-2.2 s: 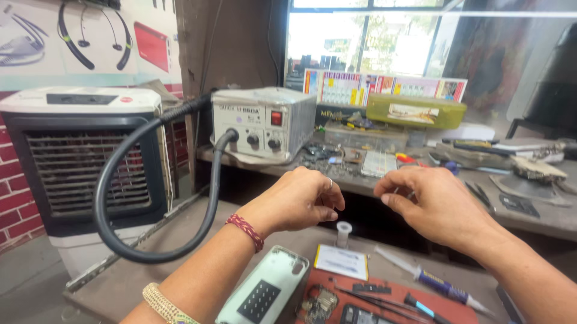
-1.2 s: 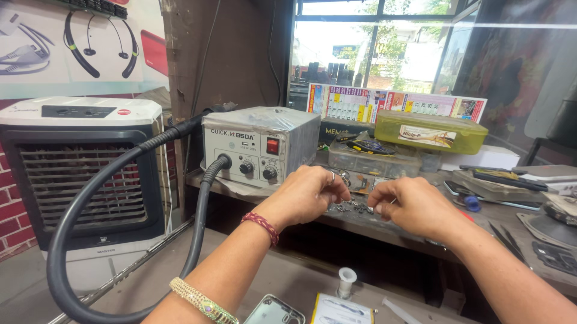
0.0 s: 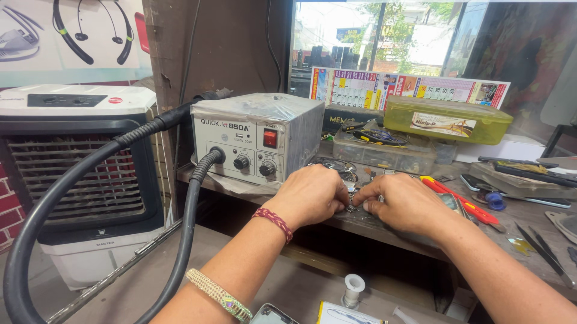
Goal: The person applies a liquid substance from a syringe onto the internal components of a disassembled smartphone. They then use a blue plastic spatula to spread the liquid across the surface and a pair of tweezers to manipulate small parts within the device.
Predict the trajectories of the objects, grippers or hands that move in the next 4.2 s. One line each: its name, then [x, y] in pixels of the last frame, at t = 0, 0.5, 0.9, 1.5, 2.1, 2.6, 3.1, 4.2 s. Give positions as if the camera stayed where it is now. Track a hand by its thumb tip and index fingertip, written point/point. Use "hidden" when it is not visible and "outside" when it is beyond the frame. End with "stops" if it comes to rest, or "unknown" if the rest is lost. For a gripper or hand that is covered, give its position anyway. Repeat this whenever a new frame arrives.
left hand: [337, 208]/[346, 204] [334, 207]/[344, 203] [339, 208]/[348, 204] [345, 209]/[341, 204] [352, 206]/[349, 201] [352, 262]/[347, 255] outside/[339, 317] outside
right hand: [365, 207]/[354, 199] [362, 210]/[352, 203] [364, 205]/[355, 201] [367, 205]/[360, 199] [367, 209]/[364, 202] [365, 261]/[366, 253] outside outside

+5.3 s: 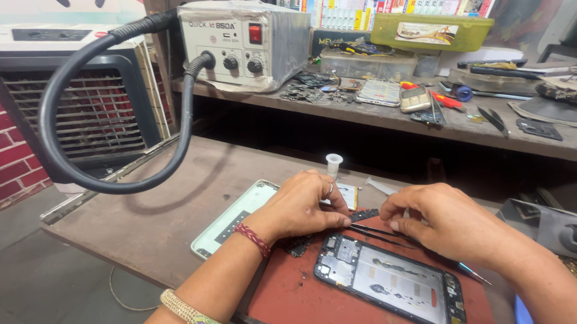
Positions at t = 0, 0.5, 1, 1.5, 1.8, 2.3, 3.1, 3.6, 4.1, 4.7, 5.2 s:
blue plastic brush: [523, 311] [523, 311] [523, 311] [523, 311] [523, 311] outside outside [404, 236] [425, 204] [409, 203] [389, 193]
flux paste syringe: [381, 187] [381, 187] [381, 187] [381, 187] [381, 187] [381, 187] [381, 187] [381, 187] [381, 187] [381, 187] [415, 205]
left hand: [346, 225]/[342, 214] [349, 234]/[347, 224] [348, 238]/[343, 228] [365, 216]/[364, 207] [381, 221]/[383, 210] [389, 217]/[390, 209] [421, 221]/[419, 211] [428, 202]/[425, 205] [409, 207]/[413, 210] [392, 202]/[387, 207] [374, 193]/[366, 198]
right hand: [392, 224]/[379, 213] [389, 248]/[391, 236] [383, 249]/[383, 239] [432, 209]/[435, 209] [464, 222]/[460, 225] [514, 265]/[520, 242] [495, 234]/[501, 211] [450, 181]/[447, 171] [443, 179]/[437, 195] [452, 176]/[440, 189] [412, 218]/[408, 192]

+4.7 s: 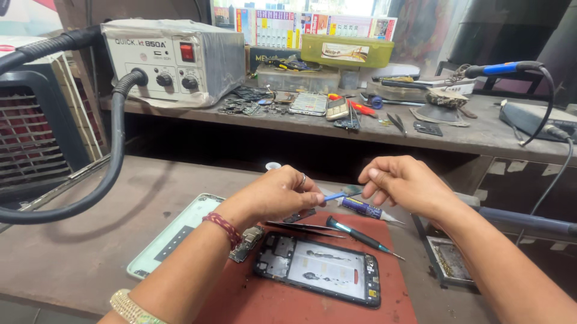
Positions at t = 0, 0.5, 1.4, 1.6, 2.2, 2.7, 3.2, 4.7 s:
blue plastic brush: [332, 197] [314, 190] [298, 188] [291, 193] [286, 197] [285, 196] [284, 197] [291, 194]
flux paste syringe: [357, 206] [340, 198] [371, 128] [372, 116] [364, 109] [341, 123] [350, 102] [343, 128]
left hand: [324, 199]/[322, 204] [307, 192]/[303, 198] [288, 190]/[283, 189] [283, 194]/[279, 191] [281, 198]/[276, 193] [280, 199]/[277, 194] [278, 199]/[275, 195] [284, 193]/[282, 194]
right hand: [370, 172]/[363, 184] [344, 211]/[341, 189] [404, 76]/[350, 124] [413, 54]/[362, 117] [452, 45]/[368, 116] [359, 86]/[330, 100] [441, 41]/[364, 109] [397, 66]/[335, 105]

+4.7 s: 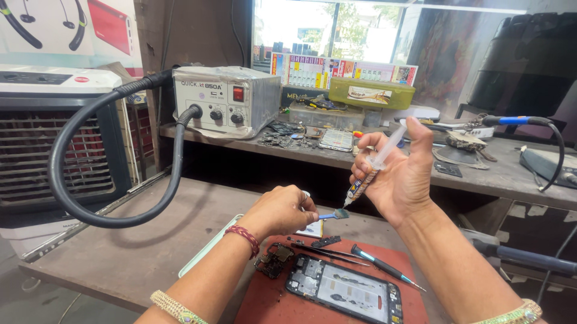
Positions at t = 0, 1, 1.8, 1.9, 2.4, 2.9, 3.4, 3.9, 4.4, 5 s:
blue plastic brush: [325, 217] [322, 216] [319, 218] [320, 218] [323, 205] [350, 221] [381, 241] [390, 261] [408, 275] [420, 282]
flux paste syringe: [375, 166] [374, 168] [352, 209] [354, 214] [375, 234] stops
left hand: [315, 217]/[312, 218] [312, 218]/[310, 215] [309, 219]/[306, 218] [310, 220]/[308, 215] [314, 210]/[317, 212] [337, 200]/[341, 198] [333, 263]/[337, 255] [321, 260]/[328, 254] [363, 306]/[367, 266] [365, 308]/[369, 268]
right hand: [420, 119]/[366, 146] [417, 121]/[367, 149] [356, 219]/[354, 214] [358, 227]/[358, 218] [354, 229]/[352, 211] [354, 224]/[352, 223] [389, 241]/[394, 261] [403, 267]/[398, 262] [415, 284]/[420, 275] [429, 293]/[429, 271]

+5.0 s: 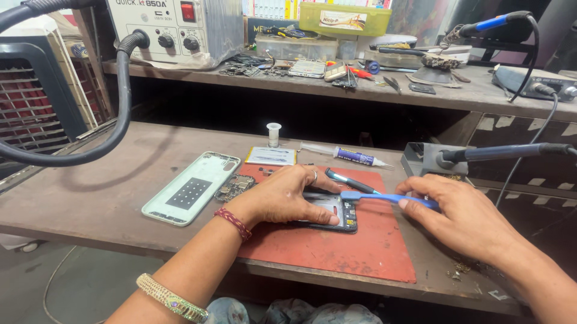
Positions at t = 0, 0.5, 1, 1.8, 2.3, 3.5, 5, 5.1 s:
blue plastic brush: [389, 197] [388, 195] [385, 194] [383, 190] [391, 185] [383, 183] [388, 192] [390, 186]
left hand: [335, 225]/[339, 190] [333, 226]/[341, 193] [331, 219]/[344, 191] [333, 223]/[341, 187] [331, 224]/[341, 191] [332, 223]/[336, 190] [329, 197]/[334, 189] [329, 196]/[335, 188]
right hand: [397, 205]/[398, 187] [396, 201]/[395, 187] [400, 198]/[395, 182] [392, 191]/[397, 186] [398, 183]/[406, 185] [387, 181]/[396, 177] [396, 190]/[405, 191] [400, 185]/[407, 186]

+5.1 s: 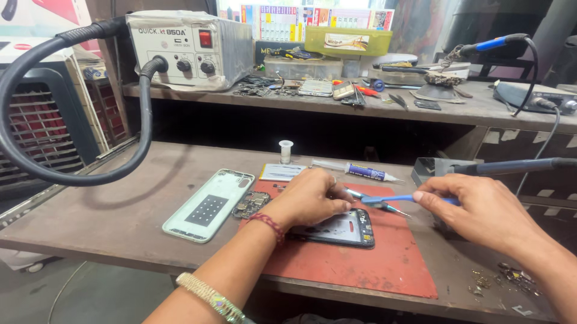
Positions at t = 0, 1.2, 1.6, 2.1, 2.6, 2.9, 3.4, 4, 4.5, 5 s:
blue plastic brush: [406, 198] [402, 202] [404, 204] [407, 213] [406, 212] [406, 213] [406, 219] [404, 220] [404, 217] [408, 216]
right hand: [416, 198]/[423, 198] [411, 202]/[419, 201] [410, 203]/[418, 202] [415, 214]/[419, 210] [416, 216]/[420, 213] [417, 217]/[424, 215] [411, 221]/[415, 218] [410, 221]/[412, 220] [407, 217]/[414, 216] [413, 214]/[418, 214]

